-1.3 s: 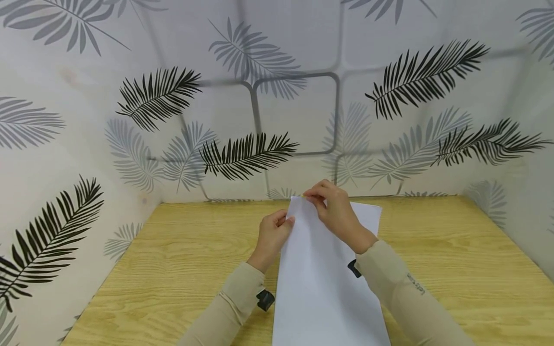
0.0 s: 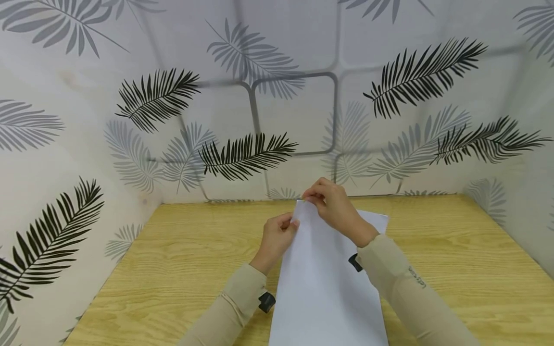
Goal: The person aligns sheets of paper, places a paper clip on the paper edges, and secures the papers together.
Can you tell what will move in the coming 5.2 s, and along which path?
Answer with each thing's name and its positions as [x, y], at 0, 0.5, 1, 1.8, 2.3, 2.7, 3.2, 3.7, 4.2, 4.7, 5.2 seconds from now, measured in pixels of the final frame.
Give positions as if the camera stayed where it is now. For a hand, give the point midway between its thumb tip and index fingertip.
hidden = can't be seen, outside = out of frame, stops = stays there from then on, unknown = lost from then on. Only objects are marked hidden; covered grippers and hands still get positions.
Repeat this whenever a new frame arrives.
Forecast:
stack of white paper sheets: [329, 276] [328, 277] [329, 275] [329, 274] [330, 274] [328, 273] [328, 272] [326, 269] [324, 267] [322, 263] [321, 261]
small paper clip: [302, 198] [303, 200] [301, 201] [298, 200] [297, 200] [294, 202] [291, 200] [283, 198] [278, 197] [271, 193] [273, 191]
left hand: [299, 215] [299, 216] [299, 215] [298, 215] [297, 215] [296, 215] [292, 212] [287, 211] [283, 210] [279, 208] [278, 204]
right hand: [304, 197] [303, 199] [302, 199] [298, 201] [298, 201] [309, 197] [377, 185] [366, 228] [361, 247] [356, 255] [356, 255]

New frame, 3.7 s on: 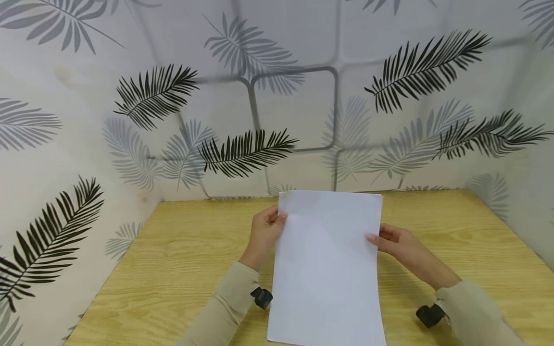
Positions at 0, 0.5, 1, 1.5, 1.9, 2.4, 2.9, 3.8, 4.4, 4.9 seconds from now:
stack of white paper sheets: [327, 265] [325, 263] [323, 259] [322, 257] [321, 252] [318, 247] [318, 246] [315, 253] stops
small paper clip: [284, 195] [278, 193] [272, 190] [273, 187] [274, 183] [278, 184] [281, 188] [279, 201] [279, 209] [279, 209]
left hand: [288, 208] [284, 207] [280, 204] [278, 201] [282, 215] [279, 231] [279, 228] [285, 239] [289, 250] [288, 251]
right hand: [367, 224] [363, 244] [357, 251] [357, 252] [356, 245] [352, 239] [349, 235] [345, 241] stops

